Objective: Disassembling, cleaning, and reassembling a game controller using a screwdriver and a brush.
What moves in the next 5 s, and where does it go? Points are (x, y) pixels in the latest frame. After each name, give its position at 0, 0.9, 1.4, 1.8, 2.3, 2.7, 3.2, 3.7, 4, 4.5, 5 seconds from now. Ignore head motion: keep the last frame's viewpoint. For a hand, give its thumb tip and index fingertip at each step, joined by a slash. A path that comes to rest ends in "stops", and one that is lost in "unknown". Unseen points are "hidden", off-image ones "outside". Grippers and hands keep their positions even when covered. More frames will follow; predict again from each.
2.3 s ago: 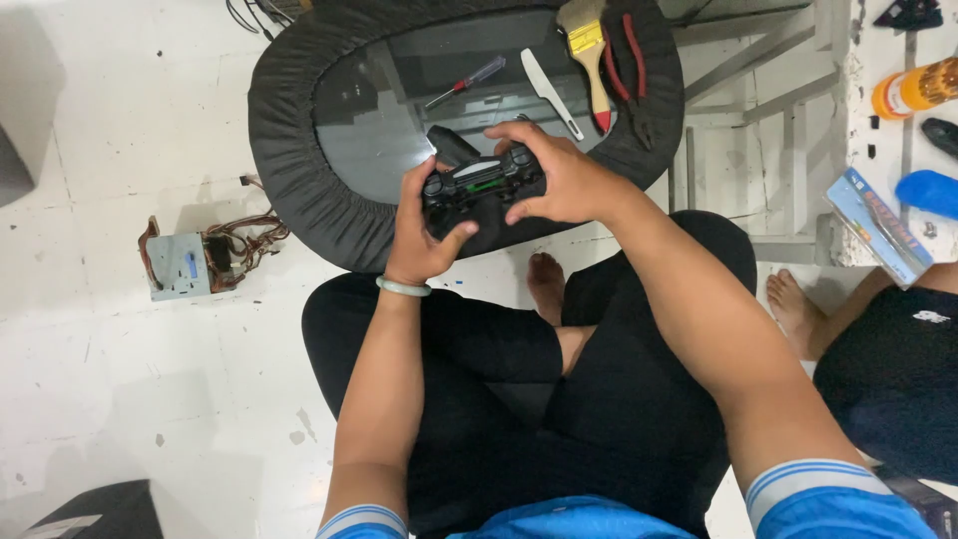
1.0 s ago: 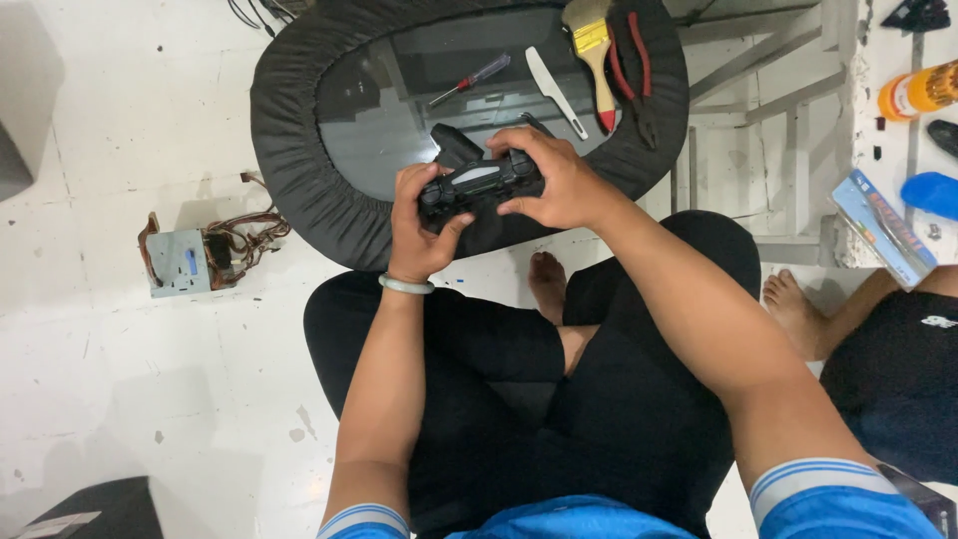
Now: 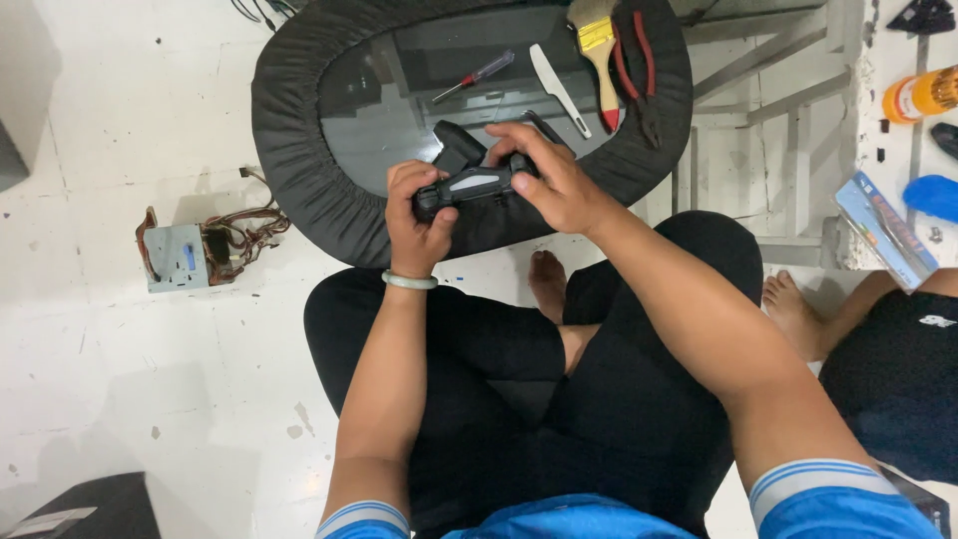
black game controller: (474, 187) (483, 194) (476, 172) (454, 157) (405, 148) (431, 168) (471, 186) (472, 194) (498, 188) (497, 160) (484, 161)
black handheld air blower: (460, 145) (460, 145) (460, 145) (453, 159) (447, 172) (481, 134) (569, 84) (527, 167) (559, 155) (540, 193) (488, 229)
left hand: (457, 213)/(437, 173) (433, 176)/(454, 162) (401, 173)/(439, 156) (380, 160)/(412, 144) (334, 177)/(351, 146) (351, 185)/(375, 158) (419, 197)/(436, 167) (468, 196)/(468, 174) (485, 207)/(484, 177) (477, 189)/(474, 169) (465, 183)/(456, 169)
right hand: (518, 176)/(490, 128) (523, 134)/(490, 126) (509, 128)/(492, 126) (539, 92)/(507, 66) (428, 213)/(427, 178) (472, 187)/(505, 127) (546, 142)/(612, 59) (550, 201)/(534, 163) (578, 187)/(567, 151) (555, 220)/(543, 170) (518, 247)/(504, 208)

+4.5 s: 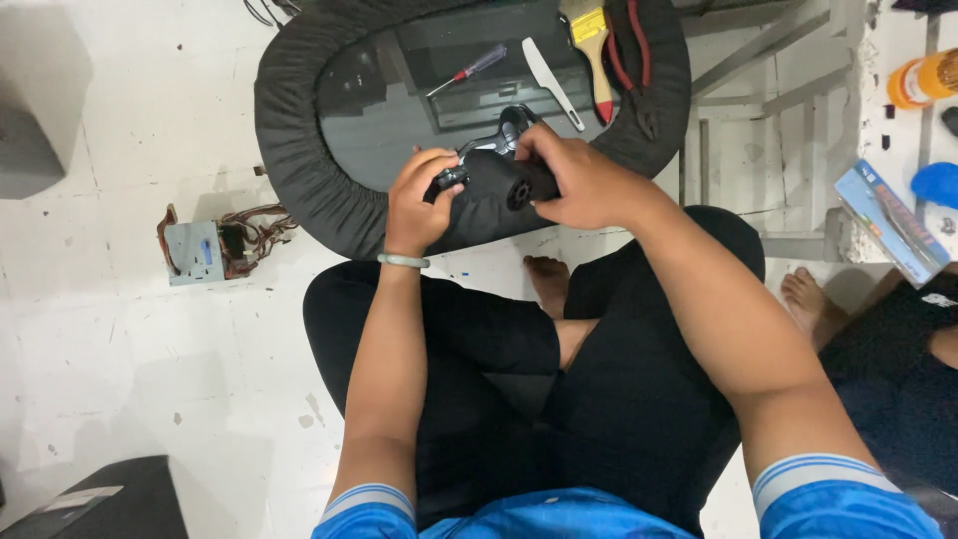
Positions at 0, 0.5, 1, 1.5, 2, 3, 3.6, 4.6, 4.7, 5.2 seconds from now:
black game controller: (482, 150) (465, 151) (466, 149) (465, 145) (464, 140) (402, 116) (446, 139) (464, 154) stops
black handheld air blower: (512, 180) (461, 217) (444, 213) (451, 201) (452, 192) (456, 164) (450, 135) stops
thin black pry tool: (534, 123) (534, 123) (534, 123) (534, 123) (534, 123) (534, 123) (523, 116) (451, 163) (451, 162) hidden
left hand: (463, 180)/(458, 159) (447, 173)/(437, 158) (452, 177)/(437, 164) (454, 176)/(436, 153) (450, 169)/(433, 146) (384, 156)/(348, 132) (431, 178)/(406, 145) (441, 200)/(422, 167) stops
right hand: (537, 209)/(523, 159) (501, 236)/(486, 198) (480, 233)/(470, 192) (485, 223)/(479, 181) (485, 221)/(480, 175) (474, 192)/(484, 144) (536, 133)/(549, 111) (472, 181)/(472, 186) (472, 177)/(470, 184) (473, 180)/(477, 191)

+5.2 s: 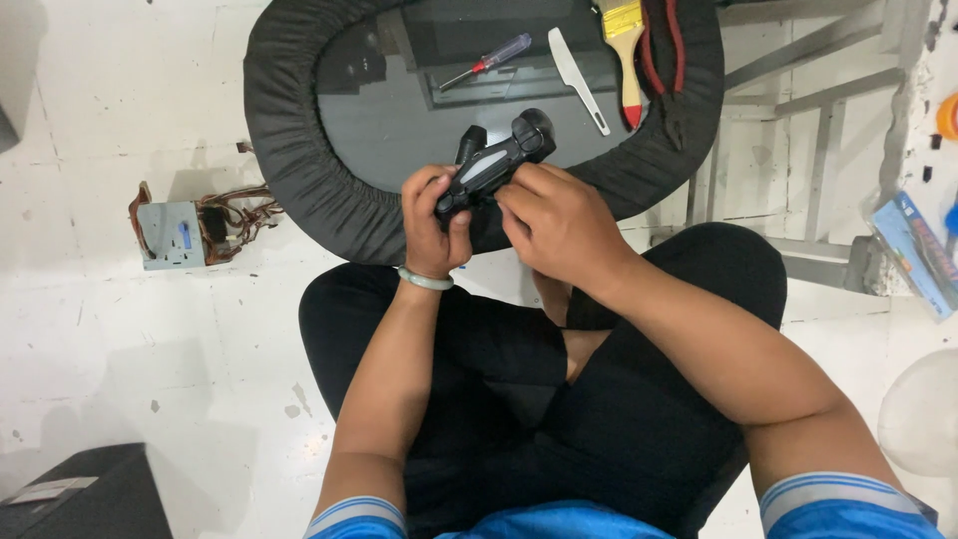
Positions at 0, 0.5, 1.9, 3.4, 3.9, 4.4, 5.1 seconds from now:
left hand: (464, 215)/(448, 175) (474, 216)/(462, 179) (488, 211)/(476, 174) (461, 192)/(441, 155) (468, 197)/(451, 160) (467, 195)/(450, 157) (450, 188)/(439, 149)
right hand: (500, 197)/(503, 208) (508, 200)/(514, 216) (524, 194)/(527, 221) (515, 181)/(512, 174) (515, 183)/(510, 185) (513, 185)/(512, 186) (503, 181)/(503, 187)

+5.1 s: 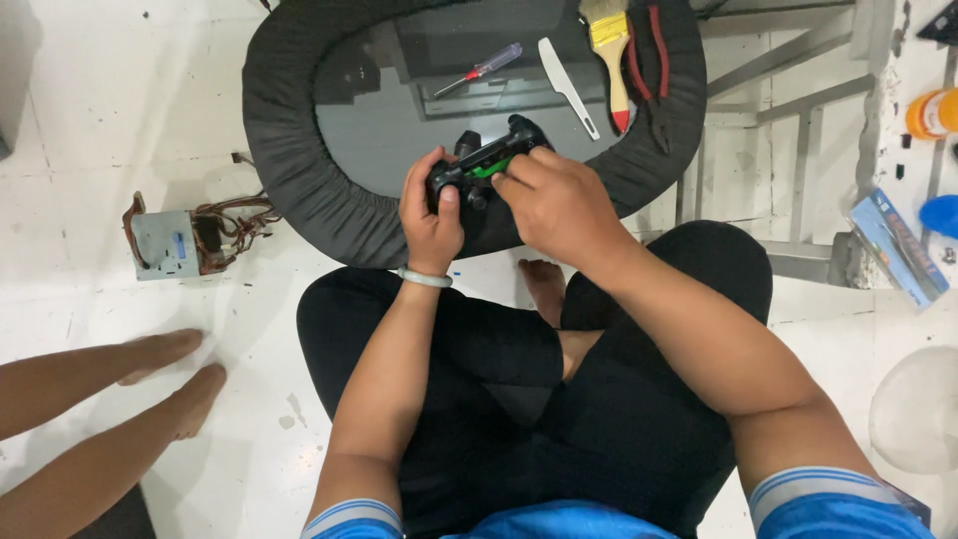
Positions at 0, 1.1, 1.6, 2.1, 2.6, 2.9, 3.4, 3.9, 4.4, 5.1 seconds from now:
black game controller: (484, 165) (481, 160) (484, 161) (481, 169) (482, 179) (479, 179) (486, 168) (446, 155) (451, 154) (480, 153)
black handheld air blower: (469, 142) (469, 142) (469, 142) (469, 142) (469, 142) (469, 142) (469, 142) (504, 178) (582, 102) (511, 185)
left hand: (447, 188)/(436, 151) (449, 184)/(440, 150) (454, 184)/(443, 150) (432, 180)/(436, 166) (460, 189)/(438, 173) (462, 190)/(444, 184) (460, 200)/(454, 159) (424, 196)/(412, 167) (423, 184)/(408, 148) (448, 186)/(449, 165)
right hand: (499, 180)/(499, 186) (506, 179)/(502, 173) (497, 180)/(493, 173) (565, 117)/(571, 111) (500, 183)/(519, 138) (496, 186)/(516, 140) (503, 167)/(522, 125) (515, 169)/(522, 149) (572, 132)/(574, 127) (513, 210)/(513, 199)

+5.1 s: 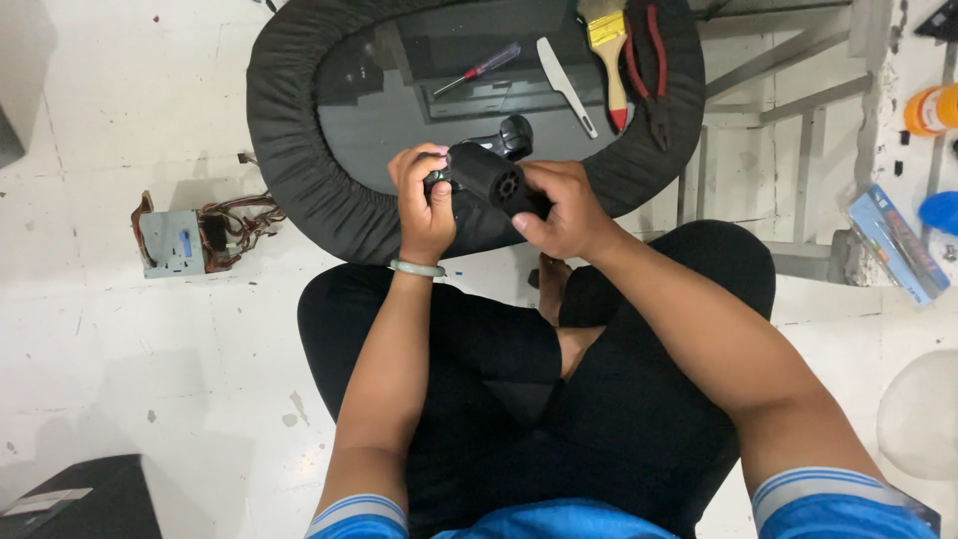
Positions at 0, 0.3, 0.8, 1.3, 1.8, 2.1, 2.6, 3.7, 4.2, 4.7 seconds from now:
black game controller: (476, 153) (452, 148) (403, 132) (415, 138) (443, 153) (463, 154) (489, 176) (439, 146) (452, 155) (450, 159)
black handheld air blower: (498, 181) (570, 110) (467, 163) (477, 184) (477, 184) (477, 184) (477, 184) (571, 81) (504, 170) (494, 182)
screwdriver with purple and red handle: (481, 69) (481, 69) (481, 69) (467, 75) (512, 68) (526, 79) (547, 199) (611, 119) (540, 194) (525, 201)
left hand: (444, 185)/(446, 165) (413, 179)/(416, 158) (353, 170)/(353, 151) (395, 186)/(359, 148) (427, 189)/(410, 161) (437, 190)/(426, 162) (465, 201)/(451, 172) (429, 177)/(401, 157) (446, 179)/(433, 171) (441, 178)/(438, 156)
right hand: (507, 208)/(508, 197) (568, 140)/(576, 118) (491, 191)/(500, 150) (491, 107)/(469, 59) (532, 80)/(532, 74) (558, 118)/(551, 105) (535, 201)/(531, 190) (567, 132)/(589, 129) (525, 219)/(520, 198) (512, 221)/(502, 202)

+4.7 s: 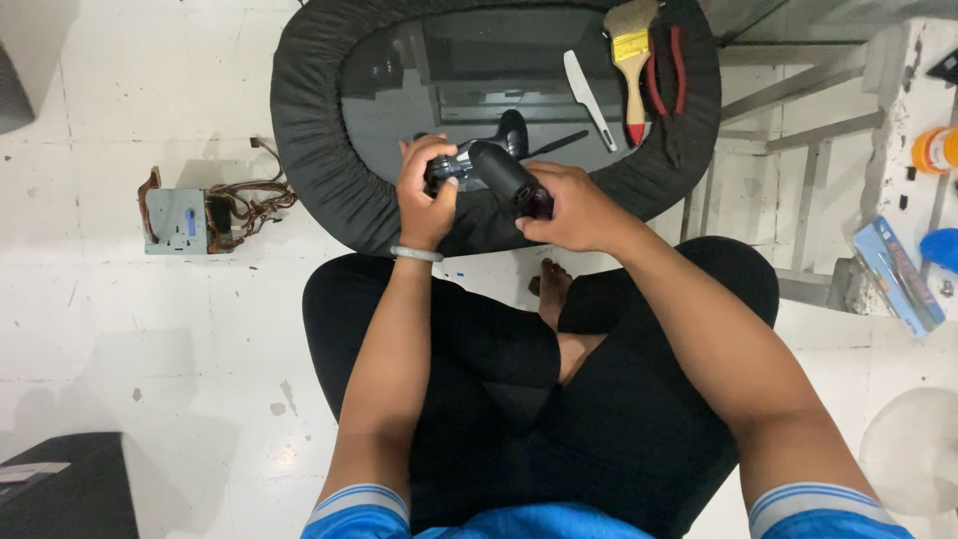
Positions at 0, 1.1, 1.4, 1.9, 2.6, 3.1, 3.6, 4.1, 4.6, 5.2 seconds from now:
black game controller: (467, 156) (449, 108) (449, 107) (454, 111) (461, 102) (446, 98) (451, 100) (452, 101) (445, 102) (438, 109)
black handheld air blower: (512, 180) (496, 151) (493, 152) (495, 155) (484, 152) (484, 152) (484, 152) (484, 152) (484, 152) hidden
screwdriver with purple and red handle: (540, 202) (524, 156) (521, 157) (528, 156) (547, 56) (485, 115) (470, 124) (467, 121) (458, 122) (455, 119)
left hand: (456, 174)/(456, 152) (424, 128)/(401, 82) (425, 127)/(401, 81) (423, 138)/(412, 89) (429, 126)/(426, 94) (420, 122)/(409, 95) (427, 128)/(415, 98) stops
right hand: (524, 221)/(516, 202) (503, 184)/(495, 146) (501, 187)/(493, 151) (517, 184)/(498, 141) (530, 64)/(526, 36) (487, 128)/(481, 109) (476, 138)/(467, 119) (475, 133)/(466, 118) (466, 128)/(456, 118) (458, 123)/(479, 137)

